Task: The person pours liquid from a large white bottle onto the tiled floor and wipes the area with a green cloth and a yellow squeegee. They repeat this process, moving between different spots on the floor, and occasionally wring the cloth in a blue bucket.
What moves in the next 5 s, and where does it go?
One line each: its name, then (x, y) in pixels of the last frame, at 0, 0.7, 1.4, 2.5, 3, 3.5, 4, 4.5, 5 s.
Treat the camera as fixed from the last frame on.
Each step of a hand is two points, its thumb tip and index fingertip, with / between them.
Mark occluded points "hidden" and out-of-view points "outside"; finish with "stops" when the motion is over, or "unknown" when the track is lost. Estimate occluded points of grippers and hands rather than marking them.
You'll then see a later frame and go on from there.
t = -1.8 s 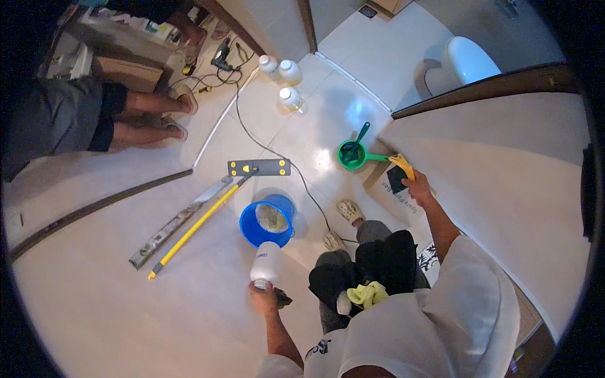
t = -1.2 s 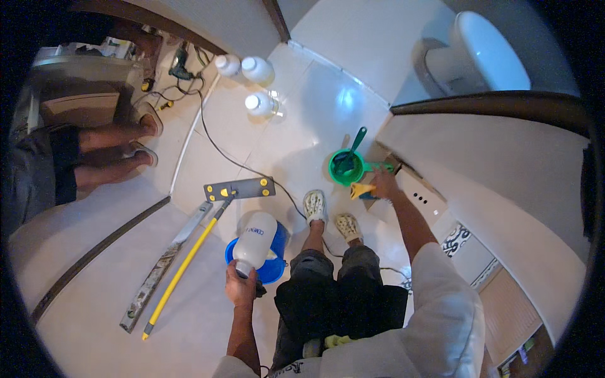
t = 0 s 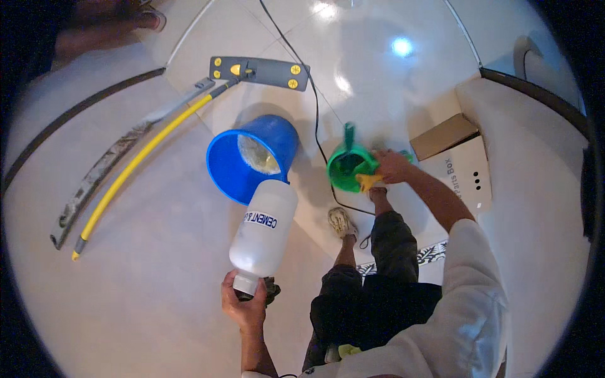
large white plastic bottle: (263, 230) (260, 257) (231, 196) outside outside outside outside outside outside
white bottle cap: (246, 283) (248, 299) (202, 261) hidden outside outside outside outside hidden
green water dipper with brush: (350, 169) (291, 202) (308, 246) hidden hidden hidden hidden hidden hidden
yellow scraper: (369, 180) (318, 223) (462, 116) (407, 57) (408, 47) (400, 69) stops
dark green scouring pad: (366, 169) (399, 154) (444, 134) (416, 64) (416, 48) (407, 45) (413, 51) stops
olive green cloth: (270, 290) (269, 305) (240, 289) hidden hidden hidden hidden outside hidden
left hand: (260, 281)/(234, 273) (259, 298)/(239, 290) (220, 267)/(179, 246) (397, 4)/outside outside outside outside outside outside
right hand: (380, 180)/(373, 171) (327, 218)/(322, 214) (452, 136)/(455, 125) (418, 73)/(413, 65) (412, 54)/(414, 51) (403, 52)/(404, 43) (385, 11)/outside (384, 5)/outside (388, 10)/outside

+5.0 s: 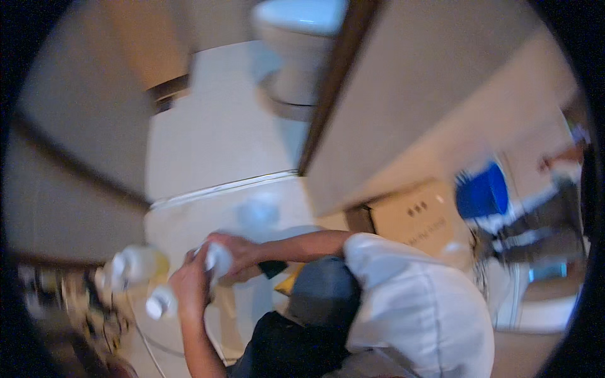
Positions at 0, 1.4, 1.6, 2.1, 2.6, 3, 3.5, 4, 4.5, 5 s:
white bottle cap: hidden (248, 308) (248, 308) (248, 308) (257, 269) (261, 233) (262, 235) (268, 237) stops
olive green cloth: hidden hidden (218, 335) (232, 325) stops
left hand: (211, 271)/(205, 246) (252, 311)/(229, 293) (243, 319)/(222, 290) (239, 273)/(188, 251) (242, 268)/(210, 243) (234, 266)/(211, 238) (246, 266)/(242, 240) (249, 260)/(247, 240) (249, 256)/(247, 239) (246, 255)/(246, 239)
right hand: (227, 278)/(206, 244) (239, 268)/(216, 233) (240, 270)/(217, 234) (263, 249)/(257, 237) (272, 277)/(255, 276) (265, 244)/(255, 219) (266, 245)/(254, 227) (272, 244)/(259, 229) (273, 245)/(260, 230) (270, 249)/(259, 233)

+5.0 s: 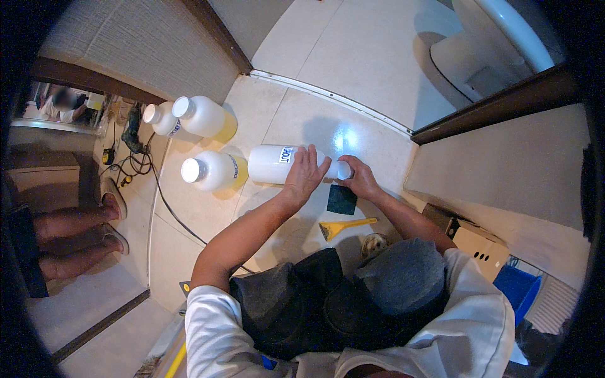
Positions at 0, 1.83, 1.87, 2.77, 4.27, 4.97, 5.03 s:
large white plastic bottle: (286, 165) (284, 166) (283, 165) (269, 159) stops
white bottle cap: (343, 170) (343, 172) (342, 170) (388, 156) (400, 152) (337, 169) (331, 167)
olive green cloth: (254, 228) (254, 228) (254, 228) (254, 228) (260, 217) stops
left hand: (316, 170)/(326, 155) (314, 170)/(323, 157) (313, 170)/(322, 157) (281, 178)/(251, 145) (262, 221)/(254, 206) (324, 178)/(325, 178) (319, 173)/(322, 175)
right hand: (340, 179)/(341, 158) (340, 183)/(338, 160) (340, 183)/(339, 160) (382, 166)/(391, 146) (394, 159)/(404, 143) (324, 180)/(333, 154) (320, 179)/(329, 152)

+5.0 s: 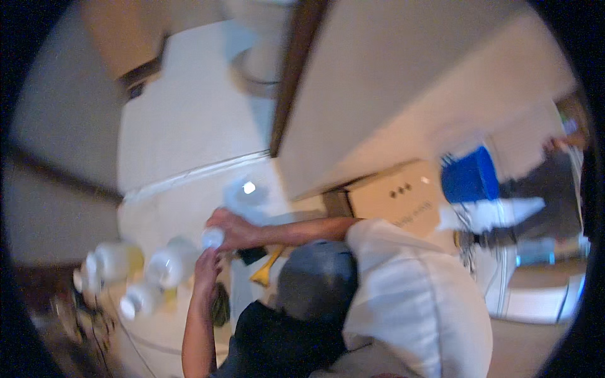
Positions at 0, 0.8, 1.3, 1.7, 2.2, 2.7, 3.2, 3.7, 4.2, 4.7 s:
white bottle cap: (213, 238) (221, 253) (228, 268) stops
dark green scouring pad: (251, 253) (251, 253) (245, 237) (242, 231) (256, 184) (242, 177) (230, 181) (267, 178) (259, 193) (247, 171)
olive green cloth: (219, 304) (219, 304) (219, 304) (219, 304) (223, 301) (229, 309) (233, 310) (236, 313) (233, 309) (233, 300)
left hand: (212, 248)/(218, 246) (218, 263)/(222, 263) (227, 273)/(226, 276) (227, 272)/(226, 273) (217, 289)/(206, 283) (229, 299)/(213, 290) (231, 301)/(216, 292) (229, 301)/(216, 293) (228, 301)/(214, 291) (228, 298)/(214, 287)
right hand: (216, 251)/(207, 227) (228, 237)/(222, 220) (259, 246)/(250, 238) (254, 233)/(247, 229) (261, 190)/(258, 183) (247, 183)/(244, 177) (240, 188)/(235, 179) (273, 185)/(270, 174) (265, 202)/(259, 190) (243, 190)/(241, 180)

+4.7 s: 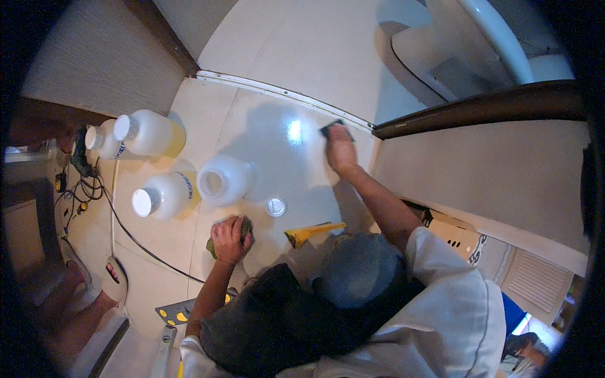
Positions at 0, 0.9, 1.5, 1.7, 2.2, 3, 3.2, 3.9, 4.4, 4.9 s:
yellow scraper: (310, 232) (310, 232) (310, 232) (310, 232) (310, 232) (310, 232) (295, 244) (347, 145) (352, 149) (348, 147)
dark green scouring pad: (335, 131) (294, 171) (323, 133) (316, 163) (318, 150) (321, 183) stops
olive green cloth: (232, 235) (225, 247) (225, 242) (223, 245) (223, 241) (221, 240) (222, 234) (219, 238) stops
right hand: (318, 145)/(320, 134) (301, 178)/(302, 166) (325, 147)/(322, 135) (323, 168)/(318, 155) (314, 163)/(310, 148) (309, 224)/(303, 213) (310, 240)/(304, 232) (350, 147)/(347, 151) (349, 153)/(358, 149) (349, 155)/(357, 147)

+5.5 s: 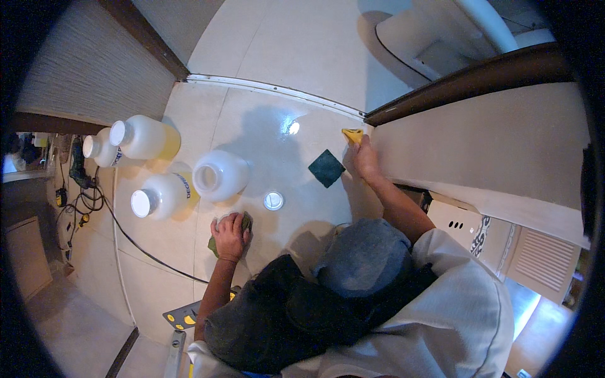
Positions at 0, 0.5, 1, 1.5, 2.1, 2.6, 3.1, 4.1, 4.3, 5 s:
yellow scraper: (355, 139) (358, 133) (359, 134) (353, 155) (353, 153) (351, 160) (353, 135) (349, 123) (339, 126) (354, 167)
olive green cloth: (231, 232) (231, 229) (231, 229) (303, 135) (326, 131) (321, 133) (269, 142) (274, 141) (267, 143) (291, 130)
left hand: (245, 229)/(239, 213) (244, 228)/(238, 212) (248, 230)/(241, 214) (304, 148)/(301, 128) (349, 128)/(353, 114) (344, 147)/(351, 146) (290, 141)/(297, 133) (292, 141)/(300, 133) (288, 141)/(296, 133) (317, 123)/(323, 108)
right hand: (356, 139)/(362, 135) (356, 137)/(362, 132) (359, 141)/(364, 138) (353, 165)/(357, 154) (350, 178)/(351, 167) (351, 182)/(353, 165) (355, 139)/(360, 133) (346, 135)/(350, 125) (343, 136)/(345, 127) (361, 188)/(362, 175)

